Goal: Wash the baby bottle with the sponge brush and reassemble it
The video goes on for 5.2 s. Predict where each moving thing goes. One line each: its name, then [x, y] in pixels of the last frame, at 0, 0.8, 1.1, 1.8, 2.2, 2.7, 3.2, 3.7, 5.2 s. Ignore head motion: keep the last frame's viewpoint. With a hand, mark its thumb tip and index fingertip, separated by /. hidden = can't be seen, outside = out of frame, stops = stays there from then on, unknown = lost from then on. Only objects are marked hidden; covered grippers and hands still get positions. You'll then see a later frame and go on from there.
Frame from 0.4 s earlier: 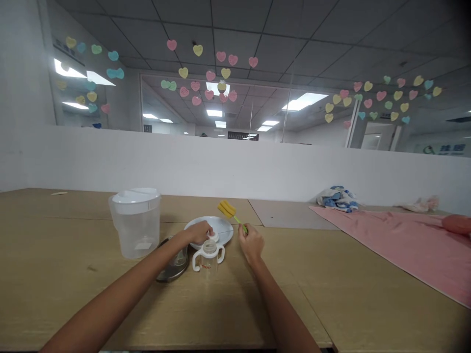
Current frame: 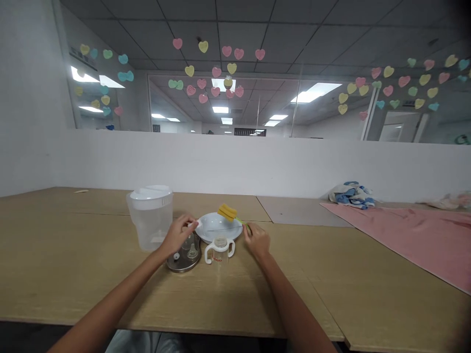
clear baby bottle with white handles: [220, 251] [220, 251] [220, 251] [199, 229] [200, 213] [212, 225] [221, 250] stops
yellow sponge brush with green handle: [234, 218] [234, 218] [234, 218] [225, 229] [231, 220] [246, 226] hidden hidden hidden
thin wire straw brush: [217, 229] [217, 229] [217, 229] [217, 229] [217, 229] [217, 229] [217, 229] [217, 231] [182, 213]
white screw collar ring: [194, 225] [191, 253] [187, 254] stops
clear straw with disc top and white weight: hidden hidden [176, 255] [176, 255] [176, 255] [176, 255] [176, 255] hidden [211, 231]
left hand: [196, 222]/[196, 225] [190, 246]/[189, 242] [221, 256]/[216, 233] [203, 231]/[213, 217] [203, 212]/[213, 207] [219, 227]/[211, 211] [225, 256]/[217, 229] [179, 244]/[182, 235] [212, 232]/[215, 236]
right hand: [245, 225]/[245, 228] [244, 226]/[245, 229] [246, 226]/[245, 228] [237, 234]/[238, 233] [244, 227]/[245, 227] [255, 234]/[253, 233] [243, 228]/[241, 223] [242, 230]/[238, 230] [229, 199]/[226, 205]

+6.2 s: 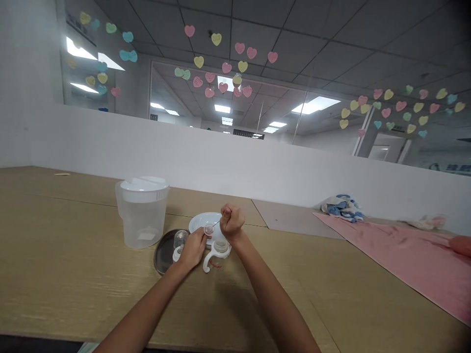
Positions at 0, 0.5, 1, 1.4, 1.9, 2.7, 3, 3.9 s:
thin wire straw brush: [216, 224] [214, 225] [213, 225] [209, 225] [202, 220] [206, 219] [208, 219] hidden
right hand: [226, 211]/[221, 211] [222, 212]/[217, 214] [221, 213]/[216, 214] [215, 211]/[210, 216] [204, 207]/[200, 214] [198, 221]/[197, 226] [202, 207]/[207, 213] [222, 221]/[219, 213]

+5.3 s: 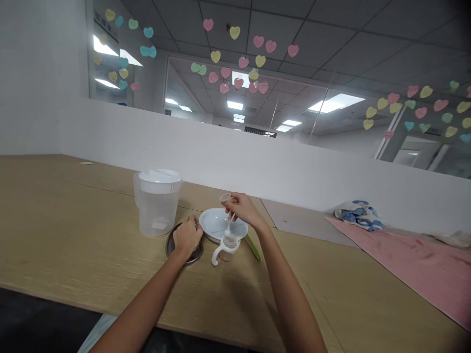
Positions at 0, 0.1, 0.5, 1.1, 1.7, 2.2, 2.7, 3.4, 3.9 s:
white screw collar ring: hidden hidden hidden hidden [206, 225] [213, 218] [224, 213] hidden hidden
clear straw with disc top and white weight: [228, 212] [229, 216] [231, 223] [226, 249] [223, 256] stops
left hand: [197, 225]/[197, 223] [198, 226]/[198, 224] [196, 229]/[199, 225] [196, 231]/[199, 226] [200, 223]/[207, 216] [206, 219]/[209, 213] [213, 223]/[216, 214] [206, 219]/[209, 221] [210, 222]/[211, 226]
right hand: [223, 202]/[223, 205] [222, 208]/[222, 210] [226, 220]/[226, 215] [225, 239]/[224, 223] [213, 232]/[212, 215] [210, 228]/[210, 213] [221, 222]/[220, 209] [227, 220]/[225, 220] [215, 231]/[220, 231]

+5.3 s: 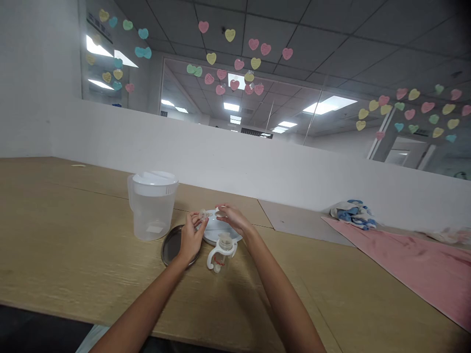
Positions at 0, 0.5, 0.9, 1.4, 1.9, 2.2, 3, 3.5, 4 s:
clear silicone nipple: [204, 214] [205, 221] [206, 223] [207, 225] [212, 214] [211, 214] [213, 212] [215, 213] [218, 211]
left hand: [207, 219]/[201, 214] [212, 222]/[204, 217] [213, 225]/[206, 215] [212, 227]/[211, 218] [214, 226]/[212, 212] [214, 224]/[213, 214] [214, 218]/[208, 225] [217, 221]/[208, 219] [219, 218]/[209, 217]
right hand: [218, 208]/[216, 209] [212, 217]/[207, 219] [214, 218]/[212, 216] [219, 216]/[216, 216] [215, 217]/[208, 212] [213, 209]/[208, 213] [215, 204]/[217, 209] [217, 204]/[218, 210] [219, 200]/[220, 207]

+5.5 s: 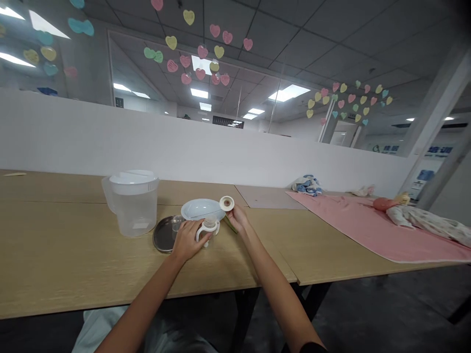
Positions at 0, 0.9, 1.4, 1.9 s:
white screw collar ring: [227, 204] [208, 219] stops
clear silicone nipple: [227, 203] [209, 215] stops
right hand: [227, 199]/[227, 202] [210, 210]/[206, 209] [219, 219]/[216, 214] [214, 220]/[217, 208]

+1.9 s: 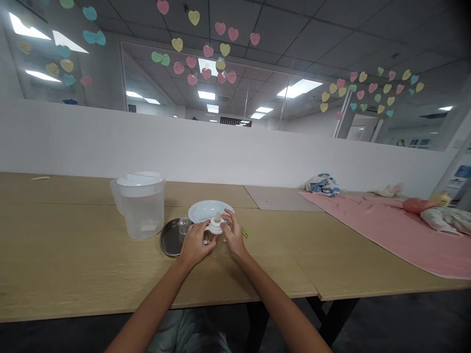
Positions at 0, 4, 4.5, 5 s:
right hand: [222, 224]/[224, 210] [217, 232]/[220, 219] [220, 230]/[220, 218] [215, 230]/[215, 220]

